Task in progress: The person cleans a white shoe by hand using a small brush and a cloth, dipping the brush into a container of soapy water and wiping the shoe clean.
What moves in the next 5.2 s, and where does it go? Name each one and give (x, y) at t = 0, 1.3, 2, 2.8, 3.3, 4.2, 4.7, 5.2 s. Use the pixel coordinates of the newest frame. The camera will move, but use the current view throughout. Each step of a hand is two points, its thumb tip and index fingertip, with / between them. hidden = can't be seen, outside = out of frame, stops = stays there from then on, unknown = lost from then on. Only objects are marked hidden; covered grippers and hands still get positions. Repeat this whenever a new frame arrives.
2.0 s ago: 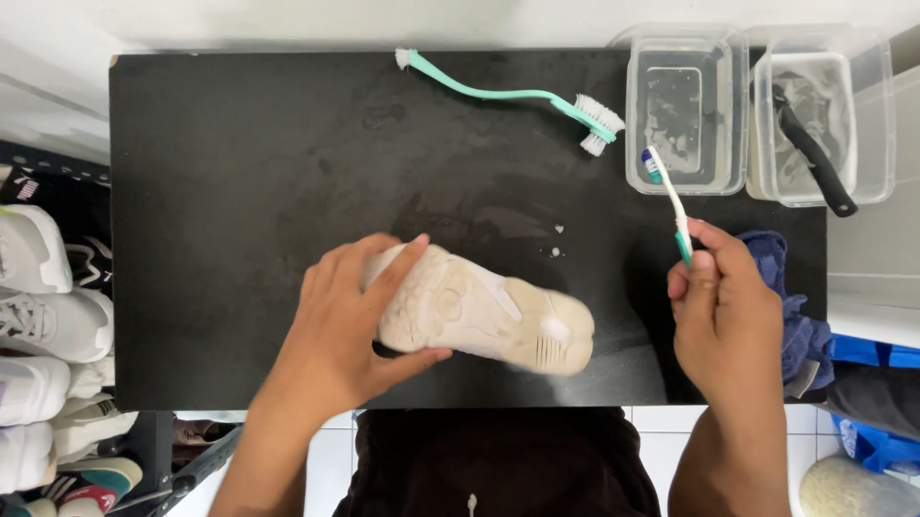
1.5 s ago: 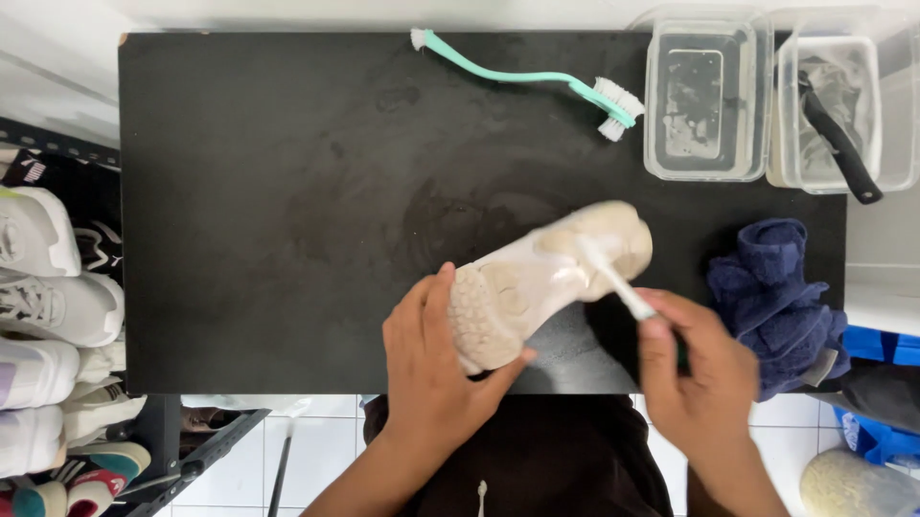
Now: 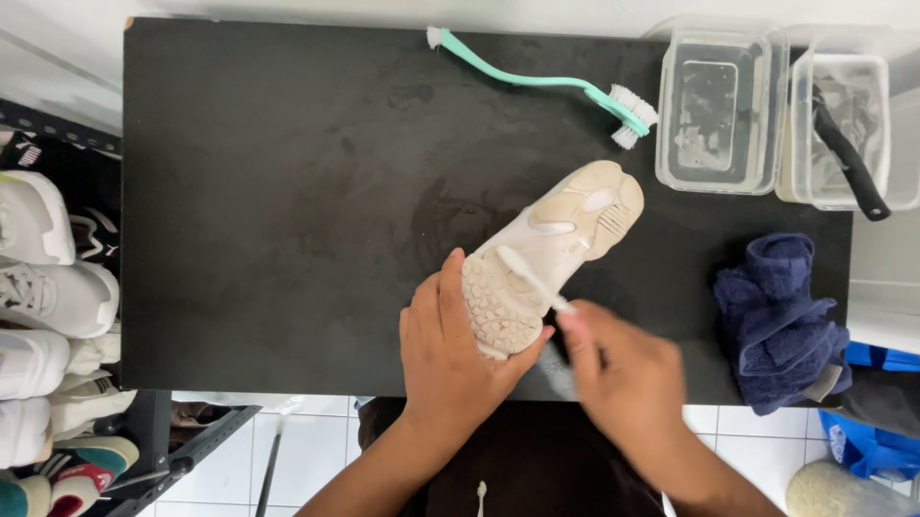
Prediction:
white and green toothbrush: (552, 297) (576, 325) (580, 316) (608, 265) (553, 300) (591, 322) (600, 264) (587, 268)
left hand: (549, 326)/(452, 255) (529, 323)/(451, 251) stops
right hand: (579, 318)/(573, 312) (601, 342)/(586, 338) (610, 335)/(606, 319) (618, 299)/(618, 284) (570, 325)/(570, 317) (617, 332)/(610, 352) (619, 294)/(622, 285) (594, 297)/(597, 304)

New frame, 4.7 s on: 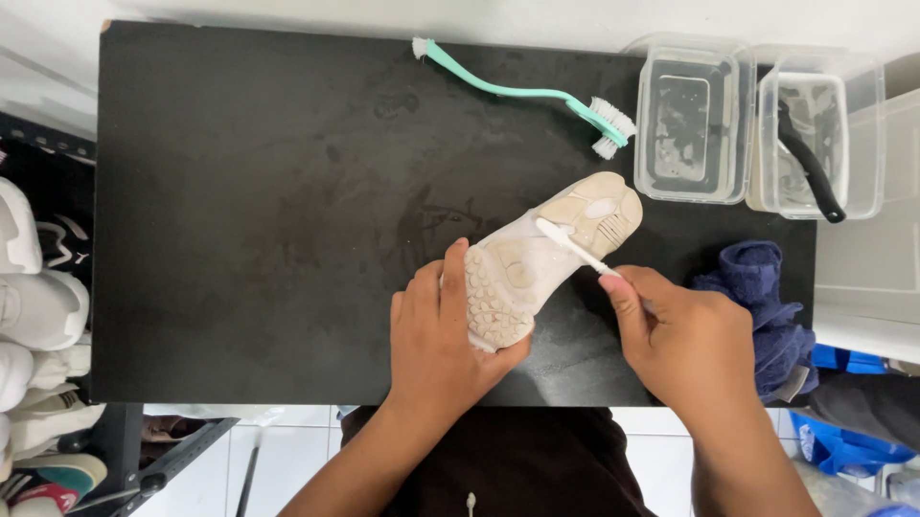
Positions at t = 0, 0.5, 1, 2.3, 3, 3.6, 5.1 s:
white and green toothbrush: (592, 260) (580, 264) (592, 285) (609, 299) (597, 275) (565, 343) (568, 312)
right hand: (610, 288)/(613, 281) (586, 292)/(589, 299) (595, 311)/(602, 319) (613, 335)/(609, 351) (607, 299)/(612, 309) (584, 366)/(603, 384) (595, 323)/(606, 342)

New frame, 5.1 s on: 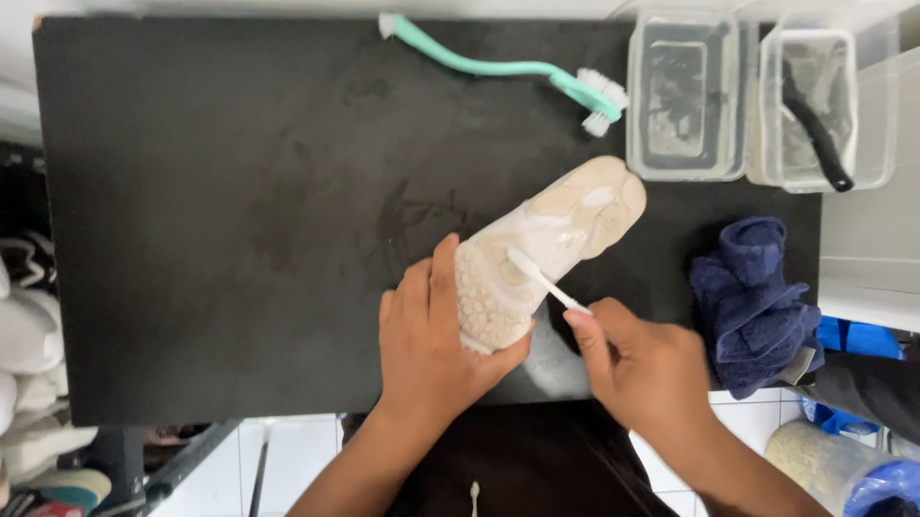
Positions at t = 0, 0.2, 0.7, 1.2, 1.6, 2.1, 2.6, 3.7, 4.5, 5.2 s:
white and green toothbrush: (562, 297) (574, 286) (588, 273) (608, 245) (606, 245) (655, 226) (644, 241) (627, 235) (642, 284) (660, 244)
right hand: (590, 308)/(602, 326) (599, 292)/(610, 308) (611, 281)/(628, 307) (620, 262)/(652, 298) (635, 258)/(643, 279) (673, 247)/(680, 252) (663, 255)/(673, 275) (641, 241)/(663, 276) (653, 302)/(684, 340) (692, 253)/(691, 227)

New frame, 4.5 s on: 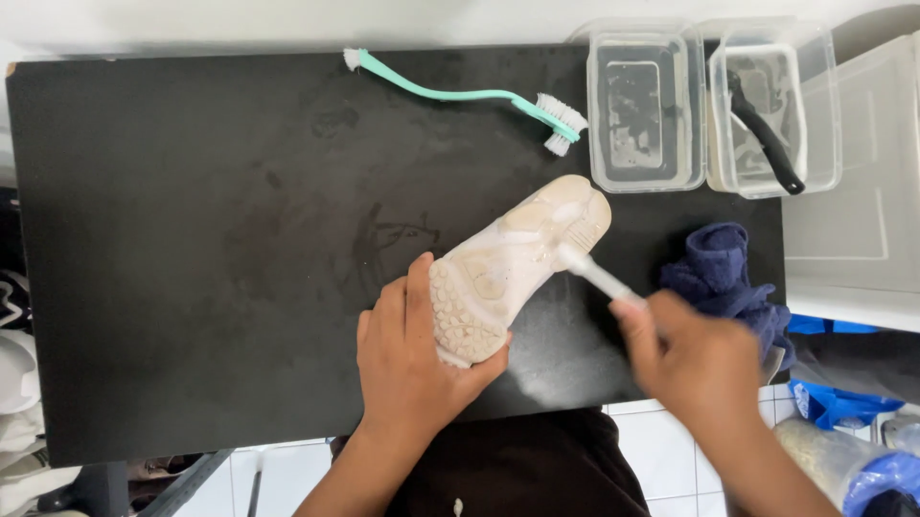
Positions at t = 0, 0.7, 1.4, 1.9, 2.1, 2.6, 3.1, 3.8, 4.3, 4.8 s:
white and green toothbrush: (617, 290) (630, 250) (602, 221) (593, 239) (605, 222) (605, 222) (601, 240) (631, 254) (630, 273) (629, 280)
right hand: (628, 307)/(659, 343) (659, 259)/(658, 233) (640, 191)/(624, 200) (622, 219)/(609, 225) (630, 206)/(620, 209) (637, 196)/(631, 203) (634, 212)/(626, 223) (650, 280)/(648, 289) (639, 301)/(635, 307) (640, 313)/(642, 330)

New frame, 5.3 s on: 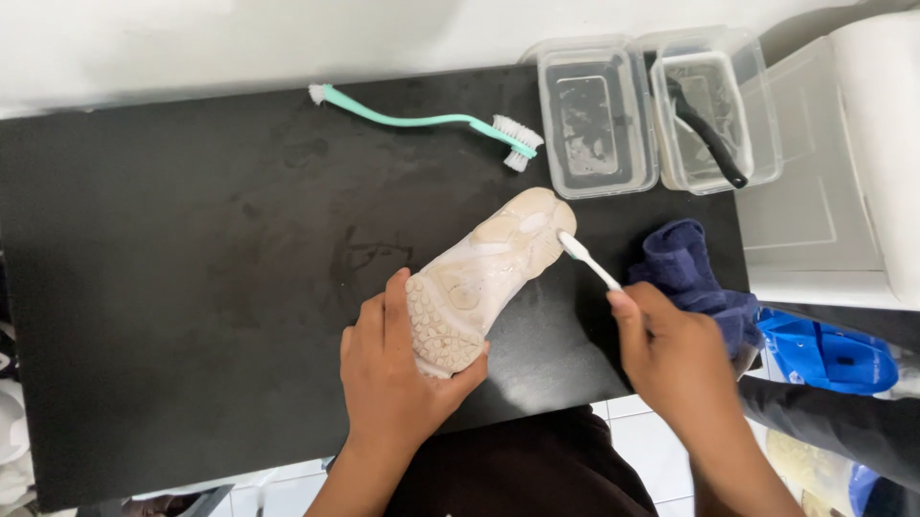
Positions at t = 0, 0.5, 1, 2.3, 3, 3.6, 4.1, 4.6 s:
white and green toothbrush: (604, 276) (587, 256) (588, 278) (565, 258) (590, 262) (590, 266) (595, 263) (551, 249)
right hand: (624, 300)/(623, 316) (601, 280)/(602, 300) (594, 306)/(597, 327) (571, 284)/(589, 311) (597, 285)/(608, 322) (596, 291)/(609, 324) (592, 290)/(608, 315) (548, 281)/(584, 305)

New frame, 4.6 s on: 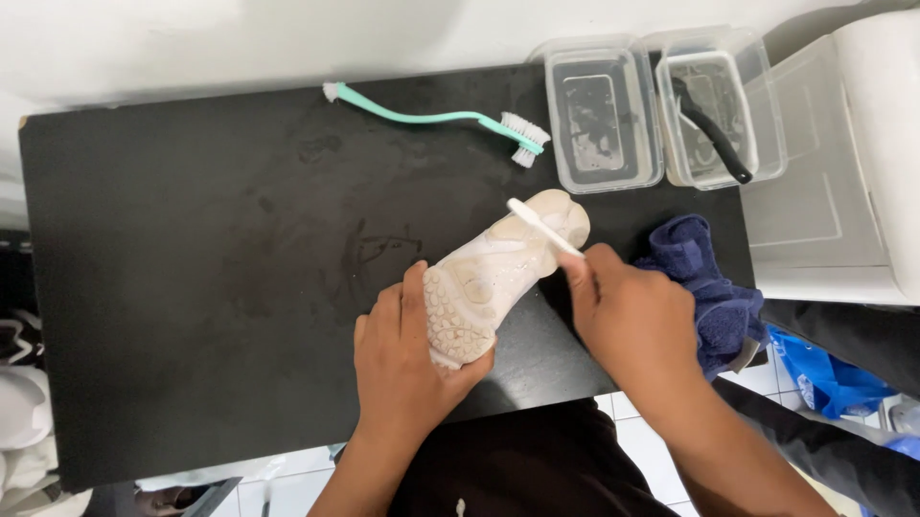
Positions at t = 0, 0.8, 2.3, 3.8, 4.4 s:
white and green toothbrush: (561, 241) (615, 241) (550, 311) (546, 269) (533, 316)
right hand: (558, 273)/(593, 297) (615, 266)/(637, 295) (556, 333)/(579, 355) (548, 292)/(582, 324) (552, 331)/(565, 347)

